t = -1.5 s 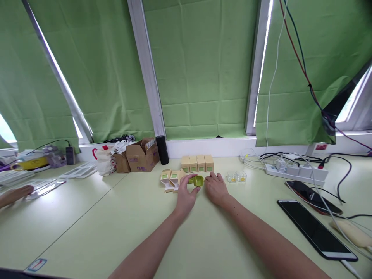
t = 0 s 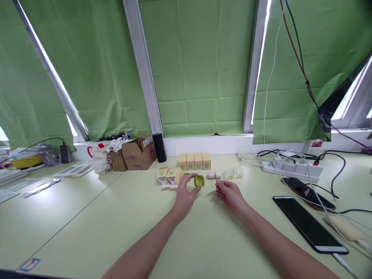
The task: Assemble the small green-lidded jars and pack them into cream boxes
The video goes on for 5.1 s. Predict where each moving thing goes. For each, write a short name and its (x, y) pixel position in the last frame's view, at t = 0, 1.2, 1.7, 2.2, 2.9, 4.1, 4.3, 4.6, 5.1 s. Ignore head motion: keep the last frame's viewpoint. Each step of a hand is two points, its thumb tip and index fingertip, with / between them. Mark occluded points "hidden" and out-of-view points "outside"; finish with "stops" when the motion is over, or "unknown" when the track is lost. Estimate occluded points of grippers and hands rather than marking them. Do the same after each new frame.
green jar lid: (199, 181) (203, 184) (206, 187) (206, 189) (207, 190) (207, 191) (207, 190) (206, 187) (208, 186)
small yellow-green hanging loop: (216, 184) (212, 185) (209, 187) (209, 189) hidden hidden hidden (207, 188) hidden
left hand: (199, 187)/(197, 176) (202, 191)/(202, 179) (206, 194)/(206, 181) (207, 196)/(207, 182) (208, 197)/(209, 184) (208, 198)/(210, 186) (207, 197)/(210, 184) (205, 193)/(207, 181) (205, 192)/(206, 179)
right hand: (216, 179)/(218, 187) (213, 186)/(213, 183) (214, 188)/(209, 187) (214, 189)/(208, 189) (214, 189)/(209, 191) (213, 191)/(209, 193) (213, 192)/(209, 192) (215, 193)/(208, 183) (214, 192)/(208, 178)

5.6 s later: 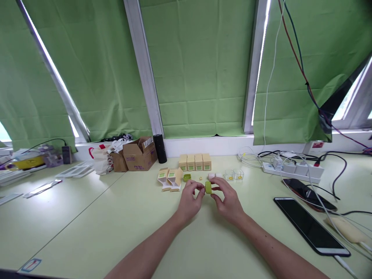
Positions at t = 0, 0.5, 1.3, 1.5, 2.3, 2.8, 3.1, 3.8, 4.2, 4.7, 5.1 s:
left hand: (203, 189)/(205, 190) (203, 188)/(204, 194) (202, 189)/(203, 194) (202, 188)/(203, 194) (202, 187)/(202, 194) (201, 186)/(201, 193) (200, 186)/(200, 193) (204, 195)/(205, 181) stops
right hand: (214, 193)/(209, 181) (214, 194)/(208, 183) (214, 195)/(208, 183) (214, 194)/(208, 183) (214, 194)/(208, 183) (214, 193)/(209, 182) (214, 193)/(209, 182) (214, 195)/(207, 181) (213, 195)/(205, 189) stops

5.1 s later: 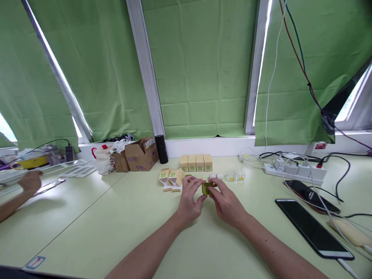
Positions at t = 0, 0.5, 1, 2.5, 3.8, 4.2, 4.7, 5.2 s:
green jar lid: (207, 188) (207, 188) (207, 188) (208, 186) (209, 189) (201, 185) stops
small yellow-green hanging loop: hidden hidden hidden (208, 189) (203, 188) (196, 185) hidden hidden
left hand: (204, 194)/(207, 183) (205, 194)/(207, 183) (204, 194)/(207, 183) (202, 186)/(204, 186) (206, 197)/(209, 184) (201, 193)/(200, 180) (199, 191)/(197, 179) (199, 190)/(197, 178)
right hand: (215, 194)/(204, 190) (215, 194)/(205, 190) (215, 194)/(204, 188) (212, 195)/(210, 181) (211, 196)/(210, 186) (223, 186)/(220, 183) (223, 180)/(220, 175) (222, 178)/(220, 175)

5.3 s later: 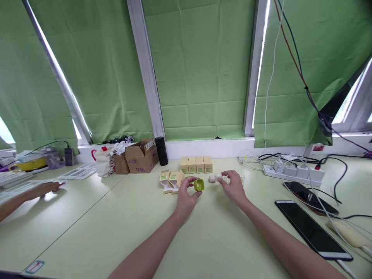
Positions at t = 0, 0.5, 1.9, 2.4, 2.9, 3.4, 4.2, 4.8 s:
green jar lid: (199, 185) (200, 185) (201, 186) (205, 189) (207, 190) (208, 191) (209, 188) (206, 186)
small white cylindrical insert: (219, 177) (216, 185) (215, 187) (212, 189) (213, 191) (214, 191) (214, 189) (209, 189)
left hand: (200, 192)/(197, 180) (200, 192)/(199, 180) (201, 193)/(200, 181) (205, 196)/(205, 183) (208, 197)/(208, 185) (209, 198)/(209, 187) (210, 196)/(209, 179) (207, 191)/(206, 177)
right hand: (220, 178)/(220, 177) (218, 185)/(216, 185) (215, 190)/(214, 183) (214, 190)/(213, 186) (213, 190)/(212, 190) (213, 190)/(212, 188) (214, 189)/(211, 185) (212, 195)/(212, 186)

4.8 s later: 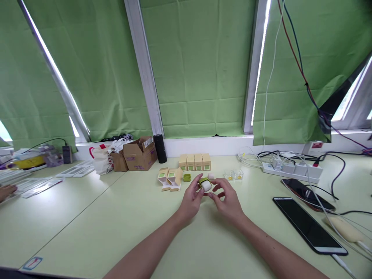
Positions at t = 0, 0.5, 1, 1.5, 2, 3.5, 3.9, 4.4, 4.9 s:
green jar lid: (204, 183) (204, 187) (204, 187) (204, 186) (205, 188) (207, 188) (206, 188) (207, 186) (207, 191)
left hand: (205, 189)/(203, 175) (208, 190)/(209, 180) (208, 189)/(209, 179) (208, 188)/(209, 178) (212, 191)/(210, 180) (210, 196)/(208, 178) (203, 192)/(202, 178) (201, 193)/(206, 179) (201, 196)/(212, 186)
right hand: (209, 192)/(209, 183) (211, 194)/(204, 183) (212, 194)/(204, 184) (211, 193)/(204, 183) (212, 194)/(205, 185) (212, 192)/(209, 181) (211, 190)/(210, 181) (212, 186)/(210, 184) (212, 184)/(209, 184)

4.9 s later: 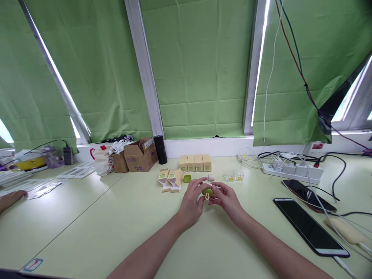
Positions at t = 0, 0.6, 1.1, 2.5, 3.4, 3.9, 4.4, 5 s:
green jar lid: (208, 192) (207, 188) (201, 183) (198, 179) (197, 178) (201, 181) (202, 182) (203, 183)
small yellow-green hanging loop: (207, 197) (206, 191) (197, 182) (194, 179) (193, 177) (196, 179) (197, 180) (199, 181)
clear jar with yellow figure: (229, 177) (229, 177) (229, 177) (212, 194) (213, 188) (208, 191) stops
left hand: (202, 197)/(212, 187) (207, 195)/(208, 183) (203, 185)/(201, 181) (198, 179)/(199, 183) (195, 178)/(197, 183) (200, 181)/(201, 185) (202, 184)/(203, 186) (203, 185)/(205, 185)
right hand: (212, 185)/(209, 185) (215, 185)/(212, 192) (224, 185)/(220, 181) (215, 197)/(215, 187) (218, 184)/(213, 180) (210, 194)/(210, 185) stops

